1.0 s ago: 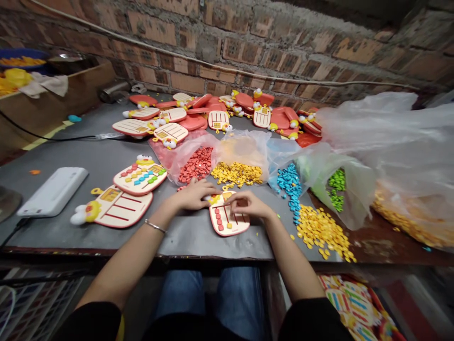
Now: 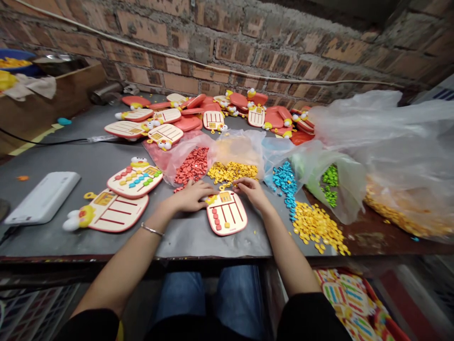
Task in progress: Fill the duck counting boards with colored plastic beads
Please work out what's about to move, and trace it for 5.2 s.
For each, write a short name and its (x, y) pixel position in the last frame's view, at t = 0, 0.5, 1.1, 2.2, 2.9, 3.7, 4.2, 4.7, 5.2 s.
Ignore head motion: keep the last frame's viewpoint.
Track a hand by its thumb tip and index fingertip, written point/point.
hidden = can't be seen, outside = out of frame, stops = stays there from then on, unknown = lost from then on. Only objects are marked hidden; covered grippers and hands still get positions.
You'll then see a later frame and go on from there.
right hand: (237, 185)/(234, 184) (232, 193)/(231, 194) (226, 202)/(225, 201) (236, 186)/(234, 185) (233, 198)/(233, 199) (232, 189)/(230, 187) (235, 185)/(231, 186) (234, 187)/(231, 186) (235, 194)/(233, 197)

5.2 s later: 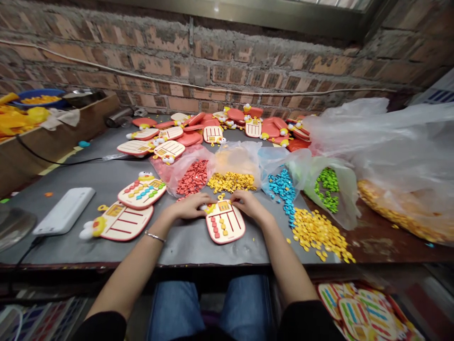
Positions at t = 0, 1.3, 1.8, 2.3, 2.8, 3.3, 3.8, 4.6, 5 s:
blue plastic bead: hidden hidden hidden (291, 211) (251, 206) (238, 206) (230, 212) (234, 234) (234, 234)
left hand: (209, 214)/(220, 204) (210, 212)/(221, 206) (211, 210)/(219, 212) (218, 224)/(223, 213) (226, 245)/(225, 211) (226, 245)/(226, 210) (225, 245)/(227, 210) (227, 245)/(227, 217) (227, 243)/(229, 219)
right hand: (233, 202)/(230, 205) (242, 202)/(239, 197) (287, 214)/(283, 210) (292, 213)/(287, 211) (254, 207)/(250, 208) (239, 206)/(237, 211) (233, 215)/(231, 218) (249, 231)/(247, 231) (274, 219)/(269, 217)

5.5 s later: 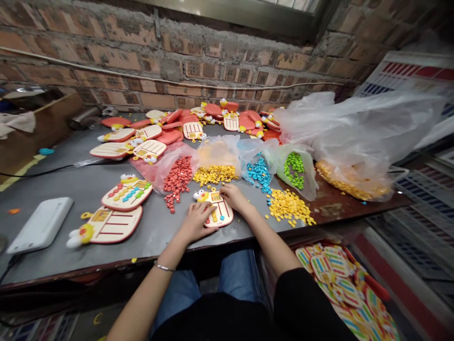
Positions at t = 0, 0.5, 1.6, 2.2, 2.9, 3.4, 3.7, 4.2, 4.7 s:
right hand: (223, 195)/(220, 197) (221, 201)/(219, 201) (266, 199)/(260, 199) (220, 195)/(217, 197) (218, 208)/(217, 208) (217, 194)/(219, 196) (220, 201)/(222, 204) (215, 206)/(216, 204) (259, 197)/(257, 196)

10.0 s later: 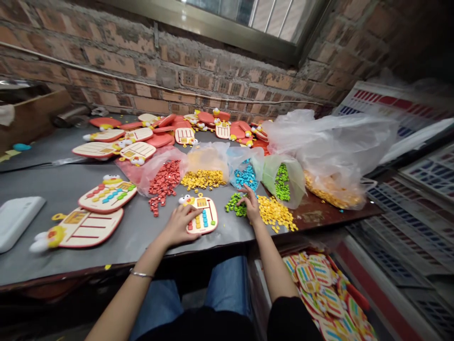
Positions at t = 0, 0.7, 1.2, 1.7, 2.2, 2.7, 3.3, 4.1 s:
right hand: (244, 197)/(243, 185) (237, 197)/(239, 198) (209, 199)/(204, 201) (209, 199)/(207, 202) (225, 203)/(218, 203) (212, 199)/(210, 199) (225, 211)/(222, 211) (207, 200)/(204, 202)

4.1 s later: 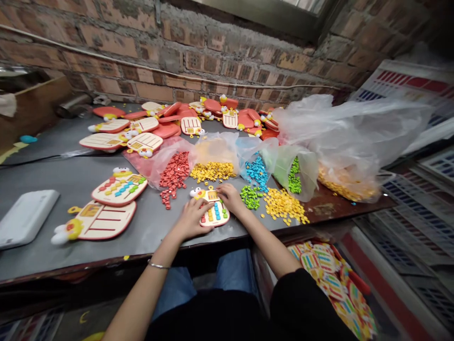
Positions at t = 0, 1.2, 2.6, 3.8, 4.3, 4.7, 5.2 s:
left hand: (211, 227)/(215, 205) (211, 225)/(216, 204) (213, 228)/(216, 203) (206, 211)/(206, 201) (206, 212)/(205, 207) (209, 216)/(206, 214) unknown
right hand: (218, 194)/(215, 195) (264, 216)/(262, 218) (220, 197)/(218, 192) unknown

